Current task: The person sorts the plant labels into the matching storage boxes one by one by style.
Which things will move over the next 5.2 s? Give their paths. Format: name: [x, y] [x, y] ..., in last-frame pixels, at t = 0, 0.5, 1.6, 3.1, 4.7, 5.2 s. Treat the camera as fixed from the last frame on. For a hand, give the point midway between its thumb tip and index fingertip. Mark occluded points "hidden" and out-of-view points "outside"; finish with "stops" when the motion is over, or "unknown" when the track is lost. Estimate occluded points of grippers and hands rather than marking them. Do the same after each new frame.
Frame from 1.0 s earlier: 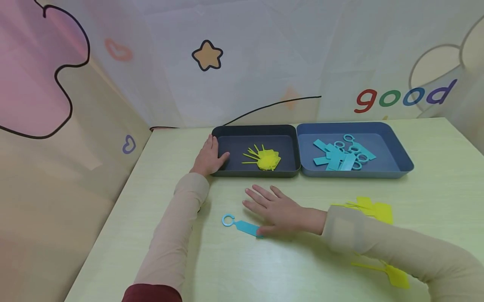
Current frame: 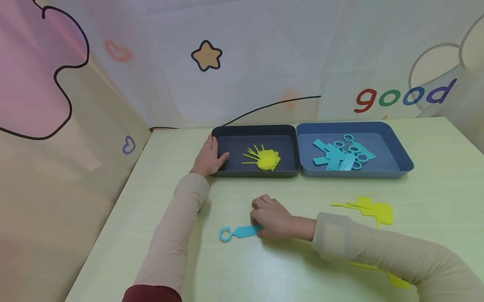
teal ring plant label: [244, 232] [244, 238] [342, 133] [361, 147] stops
right hand: [259, 225] [261, 223] [349, 138] [372, 149] [372, 209] [375, 198]

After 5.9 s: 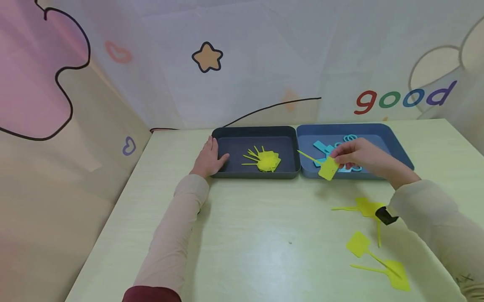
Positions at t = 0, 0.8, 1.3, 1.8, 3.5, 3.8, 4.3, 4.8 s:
yellow T-shaped plant label: [327, 169] [272, 158] [268, 160] [268, 160] hidden hidden hidden hidden
yellow T-shaped plant label: [364, 206] [364, 206] [364, 206] [364, 206] [365, 205] [364, 205] [365, 207] [356, 189]
right hand: [327, 159] [281, 153] [276, 159] [281, 158] [358, 204] [357, 203] [361, 197] [351, 179]

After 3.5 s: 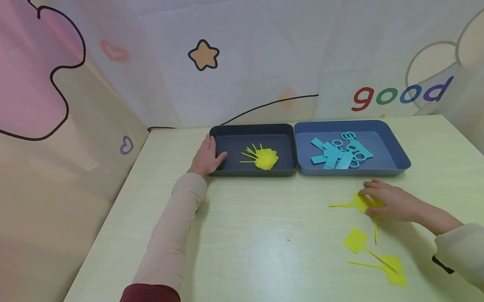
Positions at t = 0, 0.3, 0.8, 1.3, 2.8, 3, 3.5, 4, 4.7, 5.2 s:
yellow T-shaped plant label: [362, 202] [361, 202] [362, 204] [353, 186] [268, 157] [266, 157] [266, 157] hidden hidden hidden
right hand: [355, 201] [354, 200] [358, 193] [349, 176] [276, 152] [276, 154] [279, 155] [285, 151] [327, 184] [359, 200]

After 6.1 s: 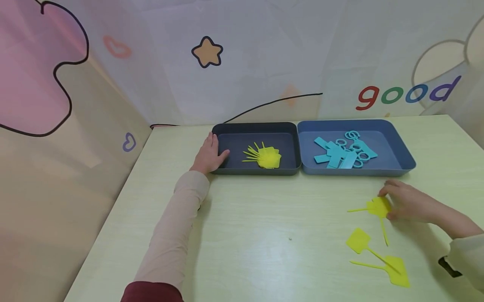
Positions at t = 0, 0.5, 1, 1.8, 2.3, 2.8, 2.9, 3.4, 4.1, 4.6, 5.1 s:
yellow T-shaped plant label: [380, 206] [386, 209] [369, 182] [289, 147] [276, 156] [271, 157] [271, 157] [271, 157] hidden hidden hidden
right hand: [374, 204] [381, 199] [365, 173] [294, 141] [281, 149] [279, 153] [280, 153] [283, 152] [307, 169] [338, 195] [366, 205]

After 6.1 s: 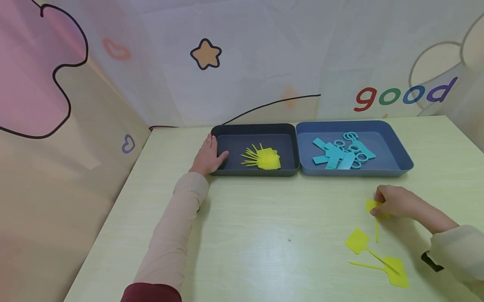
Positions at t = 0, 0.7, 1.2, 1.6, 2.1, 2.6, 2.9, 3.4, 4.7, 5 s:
yellow T-shaped plant label: [377, 209] [376, 208] [342, 170] [302, 139] [271, 146] [267, 157] [267, 156] [267, 156] hidden hidden
right hand: [368, 205] [370, 198] [342, 165] [307, 139] [279, 145] [273, 153] [272, 154] [272, 152] [313, 202] [325, 215]

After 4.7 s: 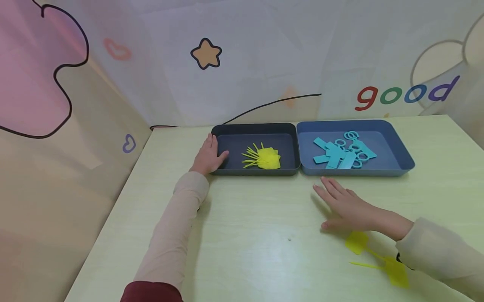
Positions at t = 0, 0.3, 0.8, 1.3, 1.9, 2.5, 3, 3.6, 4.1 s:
yellow T-shaped plant label: [358, 242] [358, 242] [358, 239] [360, 239] [361, 243] [333, 197] [288, 151] [272, 145] [266, 158]
right hand: [314, 202] [325, 215] [342, 224] [350, 234] [354, 227] [330, 187] [293, 146] [280, 144] [274, 155]

